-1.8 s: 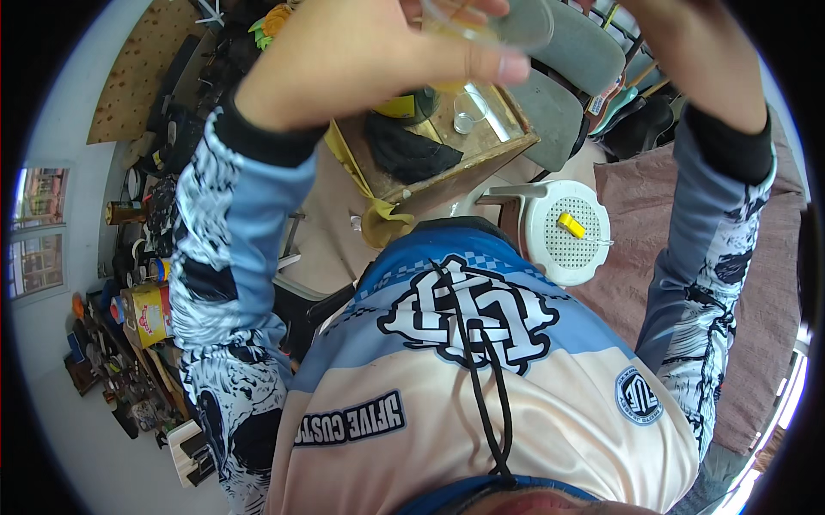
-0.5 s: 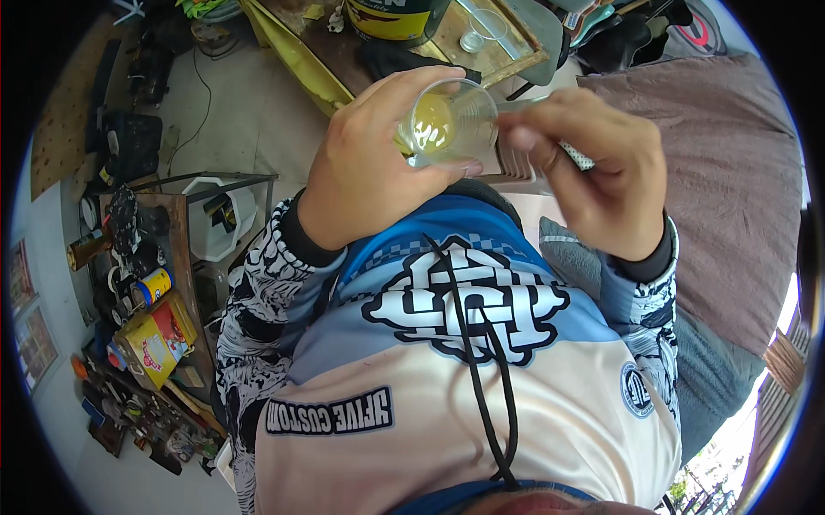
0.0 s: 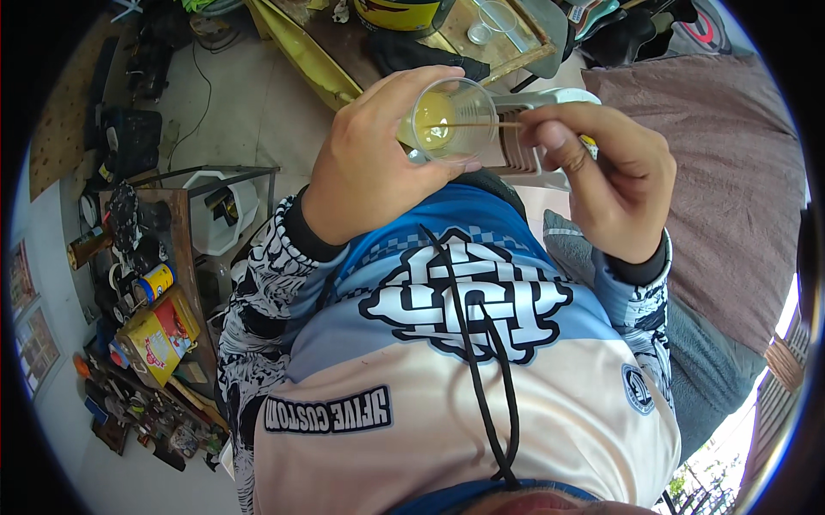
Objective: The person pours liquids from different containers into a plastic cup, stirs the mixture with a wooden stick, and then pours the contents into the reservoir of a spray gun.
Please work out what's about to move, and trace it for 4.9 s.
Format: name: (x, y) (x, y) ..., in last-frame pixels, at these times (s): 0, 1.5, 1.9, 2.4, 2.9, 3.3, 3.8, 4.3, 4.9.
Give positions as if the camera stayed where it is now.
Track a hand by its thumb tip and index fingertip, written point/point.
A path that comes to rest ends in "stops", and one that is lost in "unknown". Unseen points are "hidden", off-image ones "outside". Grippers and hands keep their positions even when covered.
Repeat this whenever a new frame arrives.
clear plastic mixing cup: (447, 122) (543, 54) (524, 61) (503, 69) (487, 69) (473, 62) (425, 85) (391, 164) (385, 293)
thin wooden stirring stick: (482, 125) (635, 52) (642, 52) (598, 43) (580, 27) (585, 1) (555, 10) (554, 17) (477, 84)
left hand: (464, 163)/(462, 72) (554, 94)/(555, 16) unknown
right hand: (542, 138)/(532, 123) (727, 91)/(702, 66) (714, 86)/(693, 66) (630, 65)/(619, 58) (603, 44)/(589, 41) (617, 13)/(600, 7) (581, 38)/(569, 34) (574, 48)/(569, 50) (512, 96)/(516, 95)

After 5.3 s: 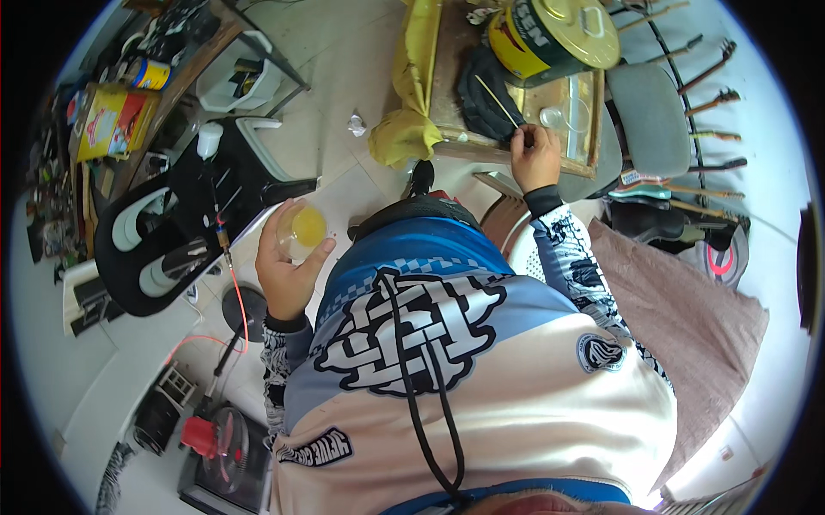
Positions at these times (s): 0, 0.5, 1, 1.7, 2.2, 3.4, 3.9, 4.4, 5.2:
clear plastic mixing cup: (302, 229) (297, 264) (245, 289) (179, 234) (167, 224) (192, 61) stops
thin wooden stirring stick: (496, 100) (446, 150) hidden hidden hidden hidden hidden hidden hidden
black spray gun with white reservoir: (210, 170) (210, 170) (210, 170) (210, 170) (210, 170) (210, 170) (218, 145) (243, 148) (203, 267)
white round reservoir lid: (211, 130) (211, 130) (211, 130) (211, 130) (211, 130) hidden (208, 131) (229, 133) (151, 259)
orange air hose: (242, 337) (242, 337) (242, 337) (242, 337) (242, 337) hidden hidden hidden (141, 365)
left hand: (331, 240)/(291, 200) (293, 306)/(256, 274) (236, 318)/(203, 300) (164, 228)/(147, 231) (151, 218)/(139, 223) (176, 61)/(157, 60) (176, 118)/(152, 117) (200, 147)/(187, 136) (122, 283)/(106, 284)
right hand: (519, 133)/(524, 132) (432, 207)/(435, 194) (271, 252)/(256, 240) (192, 135)/(215, 122) (196, 178)/(188, 165) (246, 103)/(248, 87) (221, 110)/(226, 100) (177, 141)/(190, 128) (113, 301)/(94, 302)

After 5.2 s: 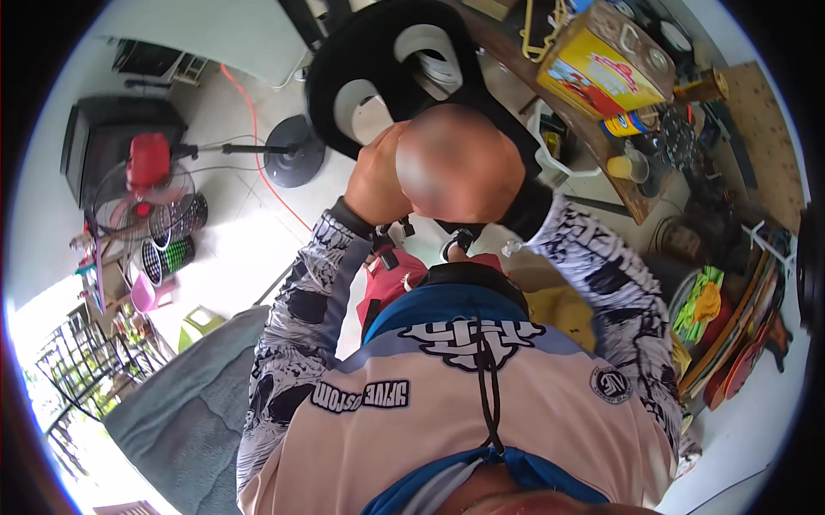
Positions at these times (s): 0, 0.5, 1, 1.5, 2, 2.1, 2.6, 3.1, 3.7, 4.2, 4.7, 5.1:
clear plastic mixing cup: (628, 167) (628, 167) (628, 167) (628, 167) (634, 151) (627, 168) (305, 103) (231, 128) (224, 131) (220, 131) stops
black spray gun with white reservoir: (402, 193) (332, 201) (265, 198) (222, 143) (241, 158) (266, 155) (319, 148) (319, 149) (316, 146) (319, 144) (324, 142) (327, 140)
white round reservoir lid: (432, 157) (455, 151) (453, 193) (457, 177) stops
orange air hose: (255, 142) (232, 138) (253, 87) (288, 167) (256, 71) (254, 71) (237, 103) (231, 112) (231, 111) (228, 115) stops
left hand: (434, 172)/(431, 130) (244, 259)/(208, 215) (254, 188)/(243, 142) (270, 96)/(263, 59) (249, 110)/(247, 71) (242, 113)/(242, 74) (205, 143)/(191, 105) (197, 161)/(179, 123) (195, 165)/(182, 125) (194, 167)/(182, 126) stops
right hand: (416, 177)/(415, 128) (375, 201)/(384, 151) (429, 196)/(457, 187) (592, 152)/(630, 177) (615, 133)/(635, 143) (599, 131)/(622, 134) (212, 129)/(219, 75) (172, 152)/(161, 121) (169, 150)/(158, 125) (165, 152)/(153, 129) (164, 156)/(150, 132) (164, 155)/(149, 135)

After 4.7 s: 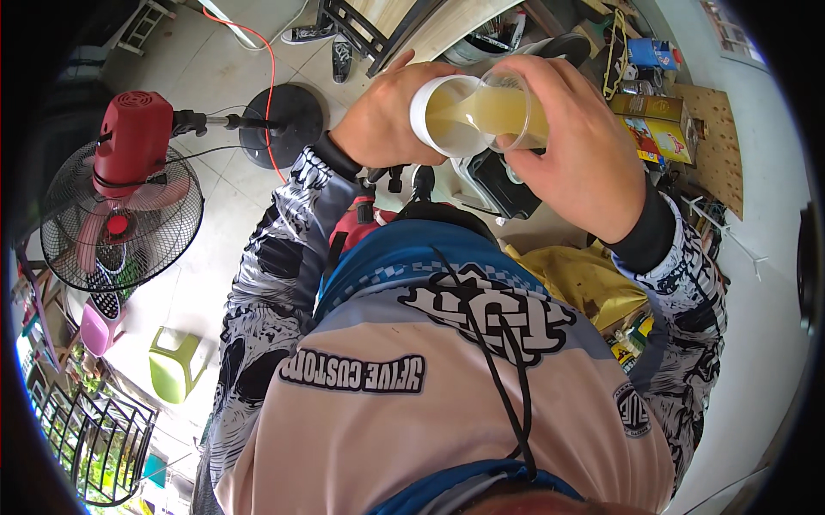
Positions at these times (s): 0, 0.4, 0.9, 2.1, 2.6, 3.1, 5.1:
clear plastic mixing cup: (508, 111) (508, 107) (513, 107) (529, 120) (571, 198) (584, 379) hidden
black spray gun with white reservoir: (436, 125) (435, 126) (437, 126) (429, 116) (458, 106) (452, 81) (339, 140)
white round reservoir lid: (514, 173) (514, 173) (514, 173) (514, 173) (514, 173) (514, 173) (525, 195)
orange air hose: (272, 64) (267, 71) (263, 75) (255, 56) (406, 21) (468, 143) (319, 36)
left hand: (438, 147)/(461, 80) (437, 152)/(461, 84) (439, 153)/(462, 81) (433, 140)/(460, 77) (468, 125)/(490, 83) (477, 83)/(474, 38) (358, 150)/(352, 100)
right hand: (521, 137)/(509, 72) (519, 134)/(501, 72) (517, 135)/(497, 70) (481, 136)/(519, 72) (609, 234)/(630, 216) (603, 376)/(602, 390) (510, 191)/(542, 191)

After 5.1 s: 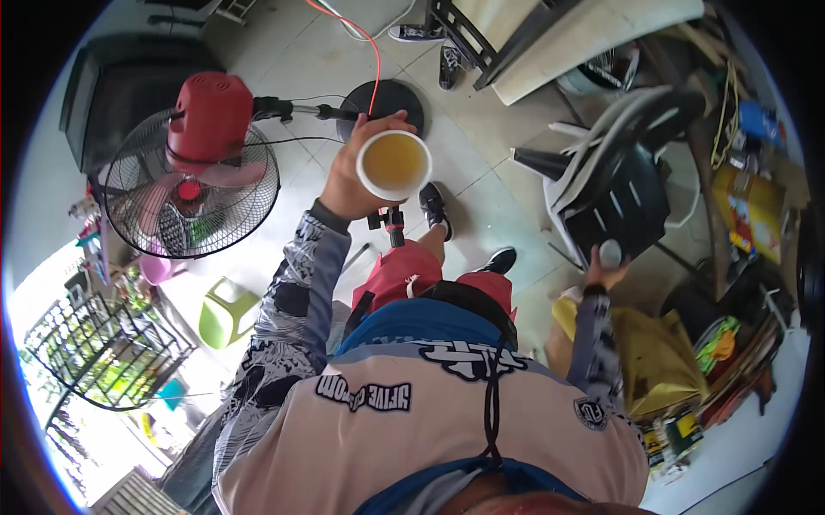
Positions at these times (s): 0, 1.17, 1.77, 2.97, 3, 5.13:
black spray gun with white reservoir: (393, 175) (183, 227) (162, 206) (89, 213) (88, 200) hidden
white round reservoir lid: (610, 254) (58, 352) (43, 292) hidden hidden hidden
orange air hose: (376, 58) (223, 324) (218, 260) (166, 265) (164, 255) hidden
left hand: (415, 187)/(409, 134) (207, 228)/(152, 151) (152, 165)/(113, 121) (66, 168)/(53, 144) unknown
right hand: (593, 248)/(626, 255) (132, 250)/(52, 261) (86, 159)/(65, 219) unknown

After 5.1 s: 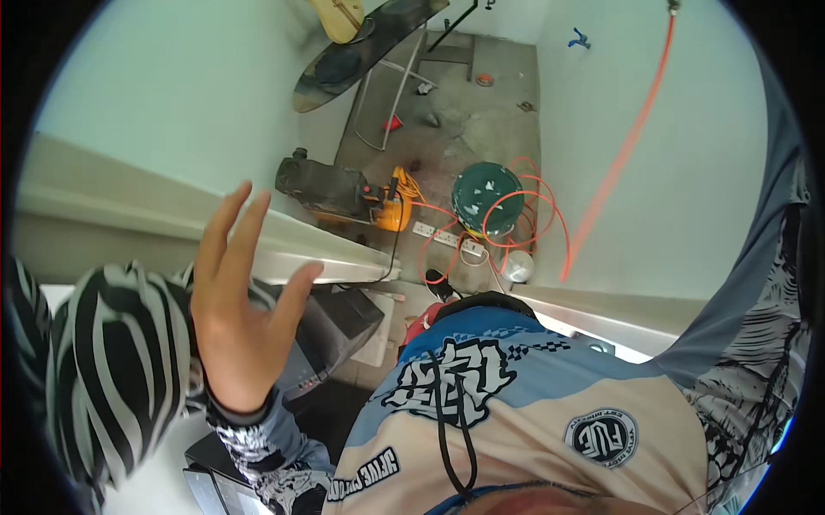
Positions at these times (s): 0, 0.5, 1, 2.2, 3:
orange air hose: hidden hidden (595, 88) (515, 13) outside
left hand: (297, 274)/(261, 197) (247, 294)/(203, 247) (244, 382)/(185, 343) unknown

